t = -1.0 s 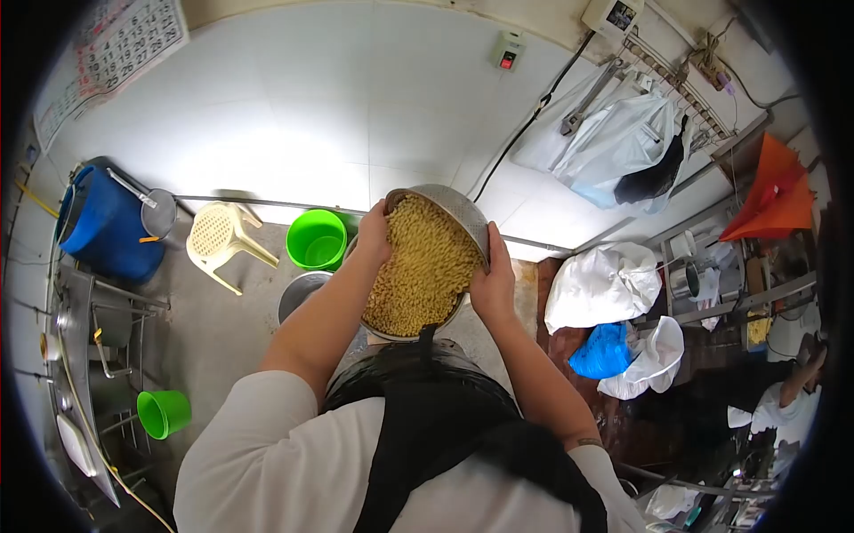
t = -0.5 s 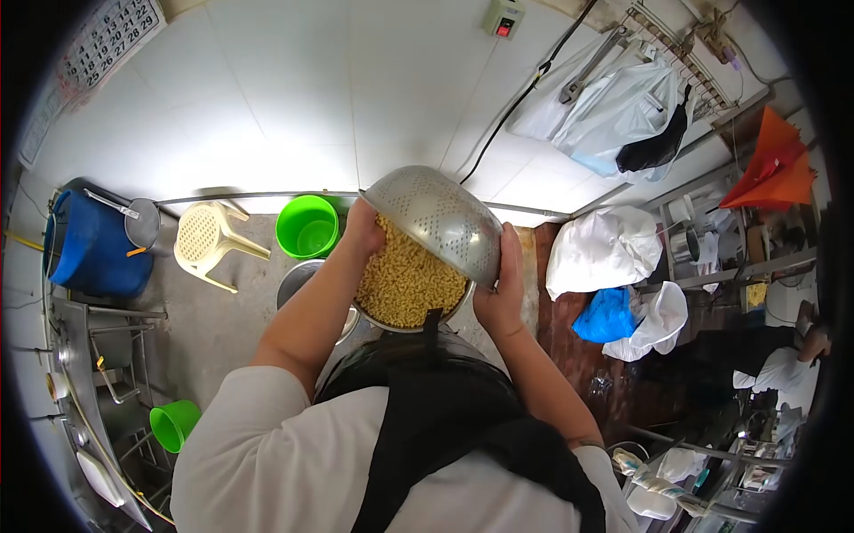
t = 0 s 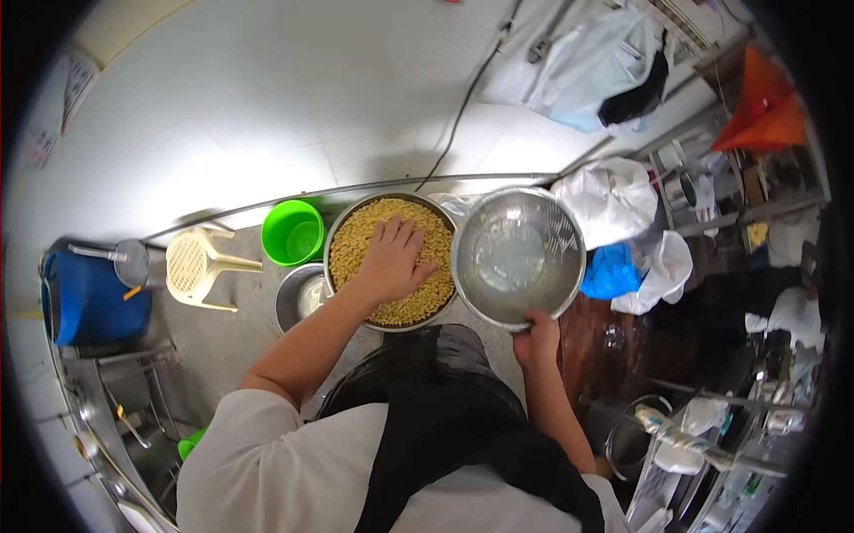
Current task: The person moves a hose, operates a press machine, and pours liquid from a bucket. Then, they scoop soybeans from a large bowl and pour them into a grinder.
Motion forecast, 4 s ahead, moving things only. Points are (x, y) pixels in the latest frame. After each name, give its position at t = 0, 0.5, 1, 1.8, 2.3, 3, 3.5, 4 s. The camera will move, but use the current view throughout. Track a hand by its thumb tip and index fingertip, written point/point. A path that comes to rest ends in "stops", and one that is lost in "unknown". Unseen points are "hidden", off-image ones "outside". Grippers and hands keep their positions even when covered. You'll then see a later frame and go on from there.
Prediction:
steel colander bowl: (518, 257) (548, 365) (557, 469) (569, 512) (578, 511) (586, 496) stops
left hand: (430, 259)/(421, 225) (433, 283)/(428, 239) (526, 285)/(519, 268) (584, 532)/(585, 531) (630, 507)/(635, 500) (625, 506)/(635, 500) (628, 508)/(638, 501) (603, 507)/(603, 501)
right hand: (528, 309)/(533, 289) (544, 413)/(546, 401) (541, 503)/(549, 494) (557, 528)/(559, 526) (572, 520)/(569, 520) (570, 498)/(570, 498) outside outside

